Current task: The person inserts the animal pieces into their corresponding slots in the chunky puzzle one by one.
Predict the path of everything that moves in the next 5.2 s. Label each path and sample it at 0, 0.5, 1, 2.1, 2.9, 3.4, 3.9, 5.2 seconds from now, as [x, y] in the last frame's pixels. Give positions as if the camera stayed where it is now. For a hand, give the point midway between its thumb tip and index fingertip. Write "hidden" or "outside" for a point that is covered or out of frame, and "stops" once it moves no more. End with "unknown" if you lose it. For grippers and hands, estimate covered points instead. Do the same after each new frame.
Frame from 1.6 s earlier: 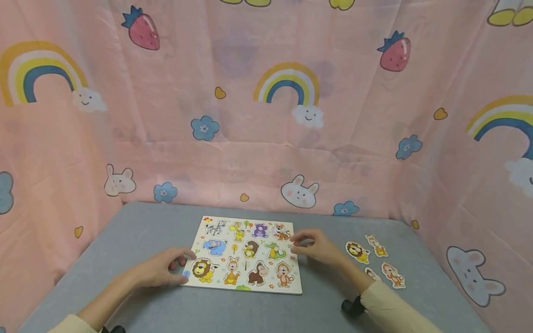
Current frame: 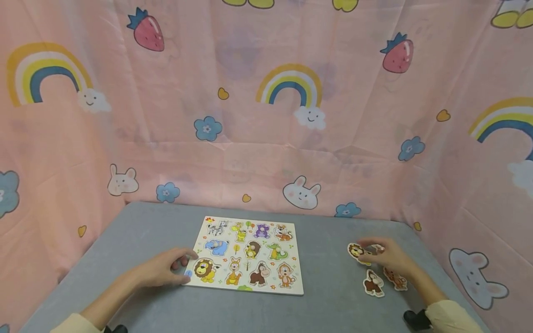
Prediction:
lion puzzle piece: [359, 253] [359, 253] [359, 253] [358, 245] [333, 240] [311, 238] [294, 236] [264, 238]
right hand: [364, 247] [363, 249] [363, 250] [364, 240] [338, 237] [317, 236] [299, 232] [271, 235]

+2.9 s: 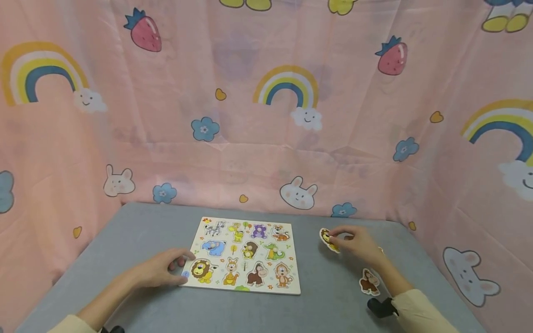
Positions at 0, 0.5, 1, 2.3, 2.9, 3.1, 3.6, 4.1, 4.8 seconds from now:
lion puzzle piece: [330, 240] [308, 238] [291, 235] [262, 238] [249, 240] [245, 243] [232, 244] [216, 248] [204, 263]
right hand: [335, 236] [314, 235] [296, 232] [268, 235] [256, 237] [251, 239] [239, 241] [224, 245] [212, 259]

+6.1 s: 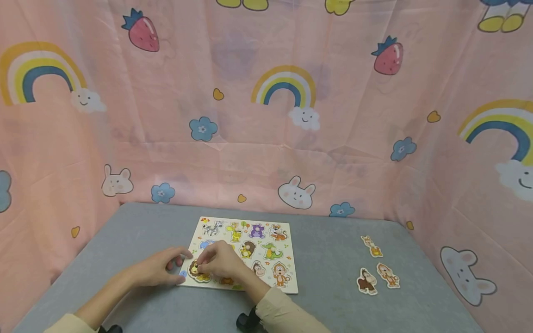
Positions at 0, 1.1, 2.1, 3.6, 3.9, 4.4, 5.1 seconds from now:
right hand: [207, 267] [207, 267] [206, 267] [206, 262] [214, 255] [234, 252] [262, 248]

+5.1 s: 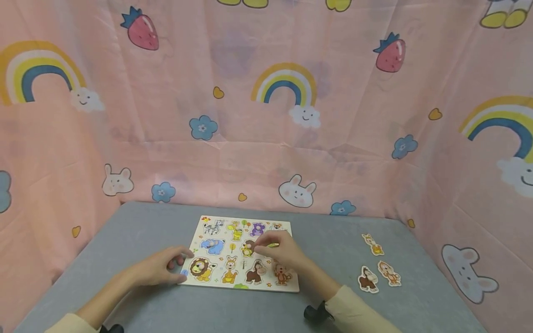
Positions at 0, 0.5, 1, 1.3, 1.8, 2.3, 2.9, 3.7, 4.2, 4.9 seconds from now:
right hand: [263, 247] [281, 247] [300, 249] [311, 250] [328, 251] [349, 254] [371, 249] [382, 242] [377, 238] [374, 241]

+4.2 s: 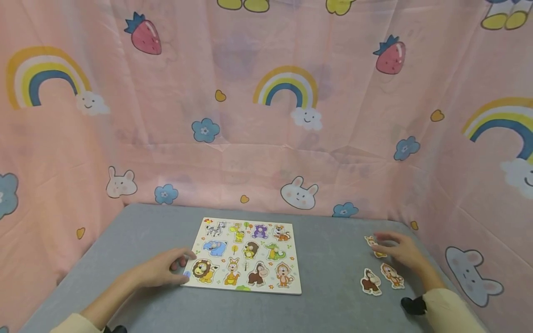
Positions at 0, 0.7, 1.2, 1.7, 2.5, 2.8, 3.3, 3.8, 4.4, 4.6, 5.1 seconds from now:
kangaroo puzzle piece: [376, 246] [376, 246] [376, 246] [376, 246] [371, 245] [366, 244] [350, 242] [335, 242] [316, 244] [310, 244] [299, 243]
right hand: [380, 239] [377, 242] [378, 243] [379, 243] [375, 241] [370, 239] [355, 238] [340, 238] [321, 242] [316, 242] [302, 239]

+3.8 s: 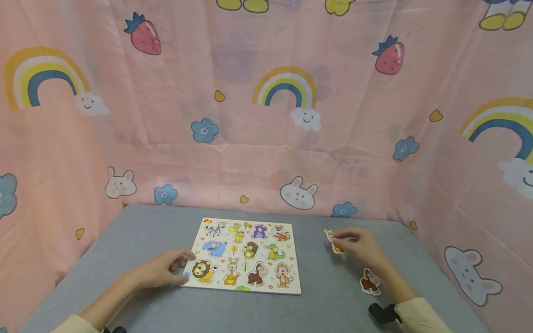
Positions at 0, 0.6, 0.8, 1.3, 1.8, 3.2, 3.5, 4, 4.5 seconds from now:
kangaroo puzzle piece: [334, 241] [315, 244] [310, 244] [298, 243] [281, 244] [245, 254] [241, 258] [236, 265] [232, 270]
right hand: [339, 238] [320, 242] [315, 242] [301, 239] [284, 239] [248, 251] [245, 254] [241, 261] [238, 266]

